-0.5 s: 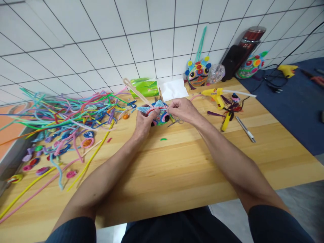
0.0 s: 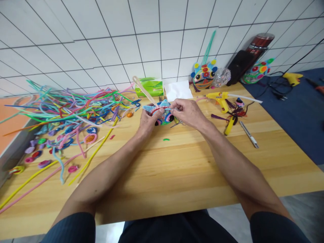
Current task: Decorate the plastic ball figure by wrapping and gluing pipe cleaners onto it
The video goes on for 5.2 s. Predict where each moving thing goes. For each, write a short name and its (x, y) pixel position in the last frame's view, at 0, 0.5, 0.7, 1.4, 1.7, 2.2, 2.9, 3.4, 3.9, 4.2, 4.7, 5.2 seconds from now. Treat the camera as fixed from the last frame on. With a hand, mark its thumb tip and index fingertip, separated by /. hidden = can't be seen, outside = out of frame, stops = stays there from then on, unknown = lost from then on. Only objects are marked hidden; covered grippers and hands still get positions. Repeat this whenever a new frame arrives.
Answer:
right hand: (172, 111)/(170, 112) (173, 112)/(171, 112) (172, 112)/(172, 112) (170, 112)/(176, 114) (170, 113)/(176, 113) (169, 112)/(176, 113) (171, 112)/(174, 109) stops

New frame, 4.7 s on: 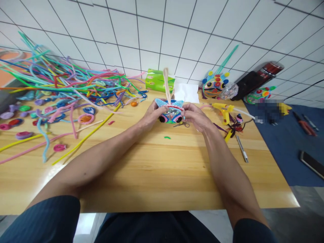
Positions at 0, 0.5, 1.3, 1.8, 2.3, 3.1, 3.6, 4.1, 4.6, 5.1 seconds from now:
yellow hot glue gun with long glue stick: (224, 109) (224, 109) (224, 109) (224, 109) (224, 109) (224, 109) (223, 108) (221, 122) (185, 122) (185, 124)
left hand: (168, 107)/(165, 102) (168, 108)/(165, 102) (168, 107)/(165, 102) (170, 109)/(165, 102) (170, 110)/(168, 101) (172, 108)/(171, 104) (170, 105)/(171, 103) (171, 106)/(172, 104) stops
right hand: (179, 114)/(182, 110) (177, 112)/(182, 109) (178, 112)/(182, 109) (177, 111)/(182, 109) (178, 113)/(184, 112) (225, 120)/(228, 123) (217, 116)/(220, 115) (211, 125)/(209, 119) (194, 124)/(185, 117) (198, 125)/(186, 116)

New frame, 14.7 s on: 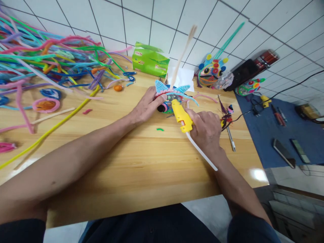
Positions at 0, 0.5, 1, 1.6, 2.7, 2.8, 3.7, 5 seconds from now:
yellow hot glue gun with long glue stick: (182, 115) (183, 117) (231, 98) (220, 103) stops
left hand: (166, 96)/(166, 93) (166, 96)/(167, 92) (167, 96)/(167, 90) (166, 95)/(166, 92) (166, 98)/(165, 87) (167, 97)/(165, 87) (167, 97)/(167, 89) (157, 101)/(167, 90)
right hand: (192, 119)/(182, 109) (189, 119)/(182, 114) (221, 101)/(219, 102) (215, 114)/(220, 112) (183, 101)/(174, 98) (183, 101)/(174, 97) (173, 107)/(169, 97) (171, 107)/(168, 98)

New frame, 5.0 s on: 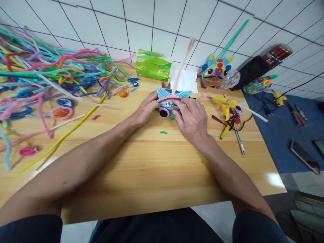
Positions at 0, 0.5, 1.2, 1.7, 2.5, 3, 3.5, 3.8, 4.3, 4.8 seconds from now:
left hand: (160, 105)/(169, 93) (160, 105)/(169, 93) (170, 99)/(167, 92) (169, 100)/(167, 93) (171, 101)/(167, 92) (171, 99)/(167, 93) (171, 99)/(165, 92) (171, 100)/(166, 93) (172, 100)/(166, 92) (169, 98)/(166, 92)
right hand: (174, 110)/(170, 101) (173, 111)/(171, 101) (174, 112)/(174, 96) (174, 113)/(172, 100) (172, 114)/(171, 100) (170, 115)/(169, 100) (184, 108)/(181, 104) (185, 105)/(180, 105) stops

